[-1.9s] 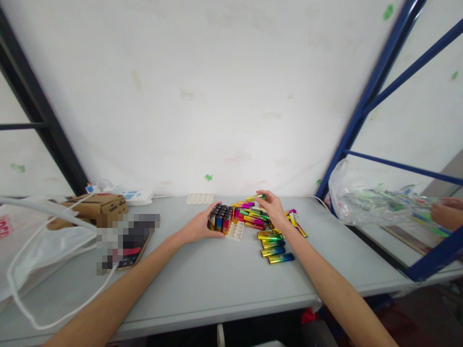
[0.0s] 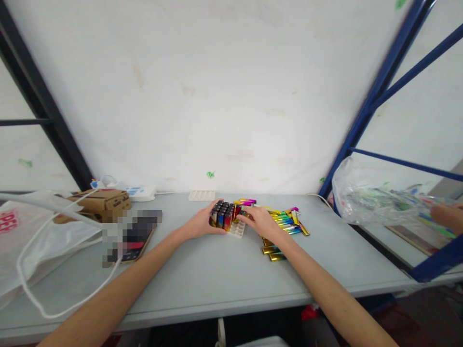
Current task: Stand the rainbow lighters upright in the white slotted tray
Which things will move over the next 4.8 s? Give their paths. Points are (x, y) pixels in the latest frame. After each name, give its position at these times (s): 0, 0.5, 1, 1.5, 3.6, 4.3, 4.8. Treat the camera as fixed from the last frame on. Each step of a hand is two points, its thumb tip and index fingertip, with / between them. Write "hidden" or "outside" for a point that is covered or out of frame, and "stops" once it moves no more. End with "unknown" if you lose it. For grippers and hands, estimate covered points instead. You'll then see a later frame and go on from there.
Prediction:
magenta and gold lighter: (246, 203) (246, 203) (246, 203) (246, 203) (253, 207) (240, 216) (236, 219)
right hand: (237, 216)/(243, 219) (237, 215)/(246, 218) (252, 200)/(250, 201) (253, 204)/(251, 202) (250, 199)/(250, 214) (237, 215)/(243, 221) (232, 215)/(240, 220)

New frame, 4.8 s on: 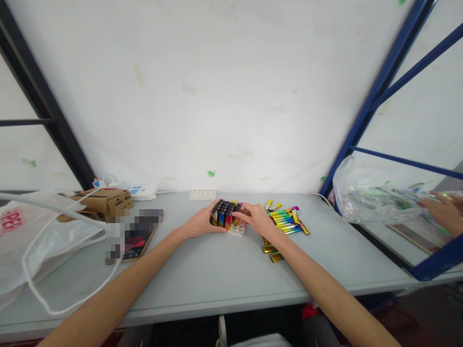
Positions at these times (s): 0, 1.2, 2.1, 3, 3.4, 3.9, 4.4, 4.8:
white slotted tray with lighters: (228, 221) (225, 235) (225, 220) stops
magenta and gold lighter: (237, 218) (233, 232) (233, 216) (236, 211) (237, 211) hidden hidden hidden
green and gold lighter: hidden (245, 208) (250, 206) (252, 207) (251, 206) (239, 218) (237, 218) (236, 216)
left hand: (226, 231)/(224, 200) (219, 249)/(221, 219) (224, 231)/(220, 205) (228, 228)/(224, 204) stops
right hand: (233, 214)/(241, 218) (248, 208)/(248, 210) (247, 205)/(247, 205) (250, 195)/(253, 212) (249, 195)/(248, 212) (238, 210)/(240, 211) (234, 215)/(235, 208) (253, 201)/(252, 201)

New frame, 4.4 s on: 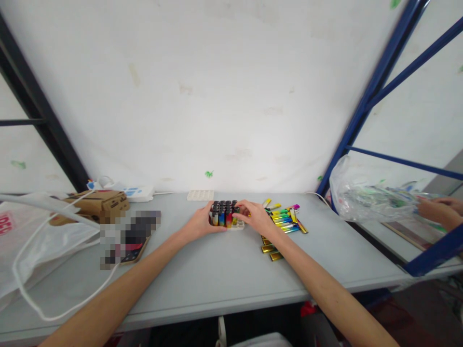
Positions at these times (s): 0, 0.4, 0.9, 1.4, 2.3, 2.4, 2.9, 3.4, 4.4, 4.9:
green and gold lighter: hidden hidden (257, 208) (249, 197) (242, 207) (246, 198) (258, 202) (257, 206) (241, 219) (236, 221)
right hand: (232, 216)/(233, 209) (251, 201)/(250, 201) (255, 209)/(255, 207) (250, 201)/(248, 197) (242, 208)/(239, 202) (245, 204)/(242, 199) (252, 196)/(253, 209) (254, 194)/(258, 212) (238, 212)/(243, 214) (232, 219)/(238, 220)

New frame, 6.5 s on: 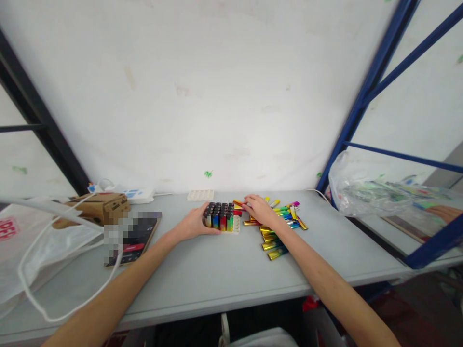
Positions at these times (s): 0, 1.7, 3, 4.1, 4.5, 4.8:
right hand: (244, 205)/(243, 206) (247, 195)/(239, 202) (242, 209)/(237, 206) (250, 191)/(249, 199) (248, 197)/(256, 208) (245, 200)/(250, 210)

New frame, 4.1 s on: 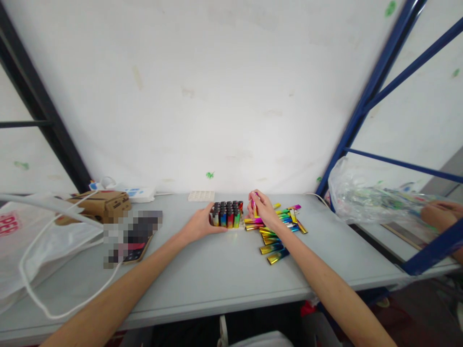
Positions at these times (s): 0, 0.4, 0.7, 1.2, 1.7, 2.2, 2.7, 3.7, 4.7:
white slotted tray with lighters: (227, 219) (227, 218) (227, 218) (225, 220) (224, 221) (224, 220) (215, 224) (225, 216) (224, 217)
green and gold lighter: (237, 220) (237, 219) (237, 219) (234, 222) (232, 223) (231, 223) (220, 227) (235, 218) (234, 217)
magenta and gold lighter: (252, 203) (258, 203) (254, 205) (249, 203) (242, 213) (240, 212) (231, 217) (238, 206) (237, 207)
red and gold lighter: hidden hidden hidden hidden hidden hidden (238, 212) (252, 206) (250, 204)
left hand: (226, 230)/(220, 210) (227, 230)/(219, 210) (227, 230)/(220, 211) (224, 230)/(220, 209) (222, 232)/(221, 209) (222, 231)/(220, 209) (210, 234)/(213, 208) (225, 228)/(217, 209) (224, 227)/(217, 209)
right hand: (252, 193)/(250, 201) (250, 199)/(257, 210) (246, 202)/(251, 212) (243, 205)/(248, 212) (239, 216)/(242, 216) (238, 217)/(245, 219) (241, 212)/(236, 208) (254, 194)/(253, 202) (245, 204)/(247, 211)

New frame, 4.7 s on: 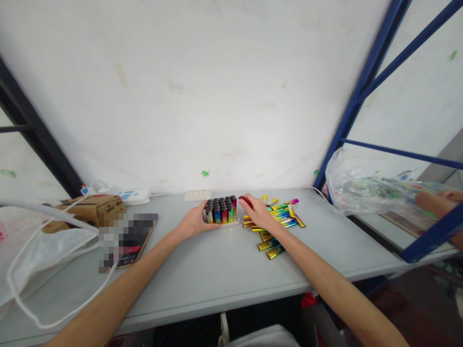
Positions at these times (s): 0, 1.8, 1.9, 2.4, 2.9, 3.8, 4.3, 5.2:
red and gold lighter: (247, 201) (234, 213) (234, 213) (235, 213) (234, 212) (234, 213) hidden hidden
silver and gold lighter: hidden (262, 204) (262, 204) (255, 192) (253, 203) (240, 215) (235, 215) (234, 217)
right hand: (241, 201)/(244, 208) (261, 204)/(259, 204) (261, 205)/(260, 204) (253, 195)/(252, 188) (249, 192)/(254, 208) (236, 210)/(241, 215) (233, 214)/(238, 215) (262, 199)/(261, 199)

